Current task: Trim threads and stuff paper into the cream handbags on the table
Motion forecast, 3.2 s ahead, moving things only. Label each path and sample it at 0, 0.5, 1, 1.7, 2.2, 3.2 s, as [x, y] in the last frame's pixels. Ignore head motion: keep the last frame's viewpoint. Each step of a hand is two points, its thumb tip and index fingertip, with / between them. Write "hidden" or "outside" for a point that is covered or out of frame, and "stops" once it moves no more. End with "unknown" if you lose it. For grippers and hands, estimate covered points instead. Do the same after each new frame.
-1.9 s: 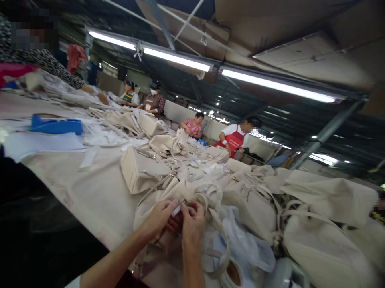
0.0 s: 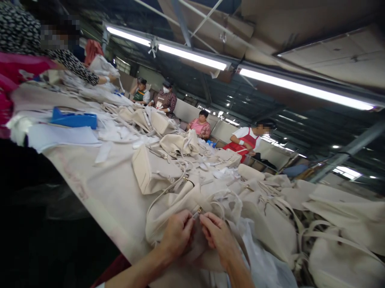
left hand: [195, 219]/[192, 230] [194, 219]/[192, 229] [197, 223]/[203, 219] [204, 218]/[195, 222] [193, 224]/[192, 223] [201, 227]/[195, 221]
right hand: [197, 214]/[205, 228] [196, 212]/[203, 225] [197, 218]/[204, 230] [195, 219]/[199, 229] [204, 223]/[200, 229] [203, 213]/[196, 229]

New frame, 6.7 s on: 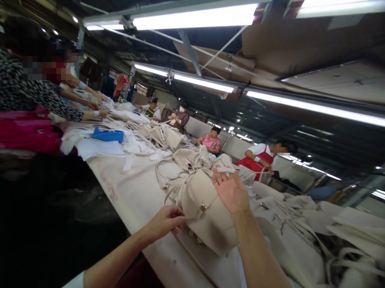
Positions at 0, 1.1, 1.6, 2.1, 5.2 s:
cream handbag: [209, 210] [215, 209] [234, 211] [235, 209] hidden
left hand: [185, 221]/[184, 220] [207, 216]/[204, 227] [231, 216]/[229, 228] [233, 218]/[232, 228] outside
right hand: [234, 171]/[228, 170] [224, 176]/[223, 179] [256, 248]/[243, 235] [254, 250]/[236, 237] unknown

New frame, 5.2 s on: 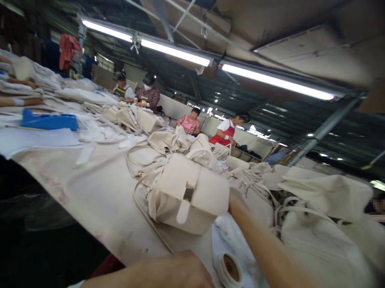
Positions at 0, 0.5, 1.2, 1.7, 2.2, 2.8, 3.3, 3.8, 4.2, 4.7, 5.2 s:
cream handbag: hidden [181, 201] [190, 201] [187, 201] [185, 201] [183, 197] [182, 197] [182, 197] [182, 196] [179, 195] [176, 195]
left hand: outside [220, 201]/[227, 205] [232, 204]/[225, 207] [225, 196]/[220, 203] [225, 199]/[223, 205] [231, 202]/[230, 207] [231, 206]/[228, 210] [228, 202]/[228, 208] [223, 194]/[223, 203] [218, 191]/[217, 199] [223, 198]/[228, 203]

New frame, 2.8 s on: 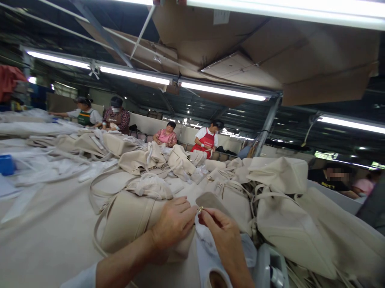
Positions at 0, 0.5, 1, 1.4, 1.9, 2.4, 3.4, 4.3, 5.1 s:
left hand: [196, 213]/[198, 218] [196, 217]/[197, 222] [194, 213]/[196, 220] [190, 206]/[191, 216] [185, 204]/[184, 213] [188, 211]/[195, 214] [186, 204]/[186, 213] [185, 201]/[181, 210] [187, 205]/[187, 217]
right hand: [201, 211]/[197, 216] [199, 210]/[195, 219] [199, 211]/[200, 220] [202, 208]/[197, 204] [196, 207]/[192, 213] [193, 206]/[193, 213] [197, 208]/[196, 206] [196, 208]/[192, 212] [192, 200]/[194, 207]

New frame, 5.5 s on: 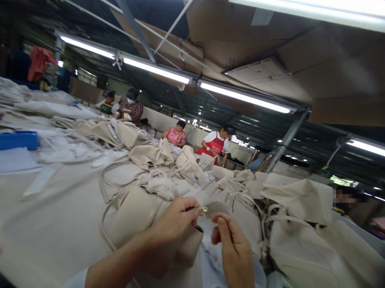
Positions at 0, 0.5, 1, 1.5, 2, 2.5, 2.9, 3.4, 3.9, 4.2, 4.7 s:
cream handbag: [155, 224] [155, 222] [155, 227] [155, 231] [156, 230] [154, 232] [154, 232] [155, 230] [158, 233] [153, 239] [148, 240]
left hand: [202, 212]/[198, 220] [190, 198]/[182, 193] [186, 196]/[189, 201] [183, 198]/[185, 204] [185, 197]/[189, 201] [181, 202]/[181, 204] [184, 200]/[185, 202] [184, 189]/[183, 190] [97, 261]/[99, 262] [94, 242]/[105, 235] outside/[122, 266]
right hand: [214, 220]/[207, 224] [191, 198]/[187, 194] [190, 199]/[186, 196] [192, 202]/[187, 200] [189, 201]/[187, 199] [189, 203]/[185, 203] [189, 202]/[184, 203] [187, 201]/[184, 207] [199, 205]/[199, 200] [188, 238]/[190, 223] [186, 233]/[188, 221]

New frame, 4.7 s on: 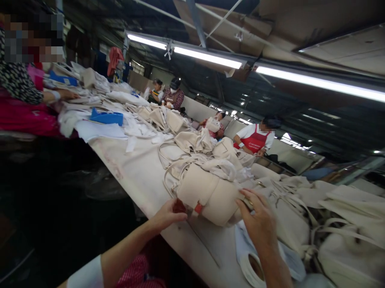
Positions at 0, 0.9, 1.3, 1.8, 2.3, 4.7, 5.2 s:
cream handbag: [208, 194] [215, 197] [215, 197] [207, 196] [220, 196] [231, 202] [221, 192]
left hand: [189, 215]/[187, 204] [201, 206]/[195, 193] [201, 207]/[191, 185] [205, 211]/[192, 201] [212, 209]/[197, 221] [245, 163]/[242, 154] [234, 152]/[227, 160]
right hand: [241, 197]/[240, 191] [244, 200]/[244, 189] [241, 194]/[237, 189] [254, 182]/[243, 182] [263, 211]/[247, 209] unknown

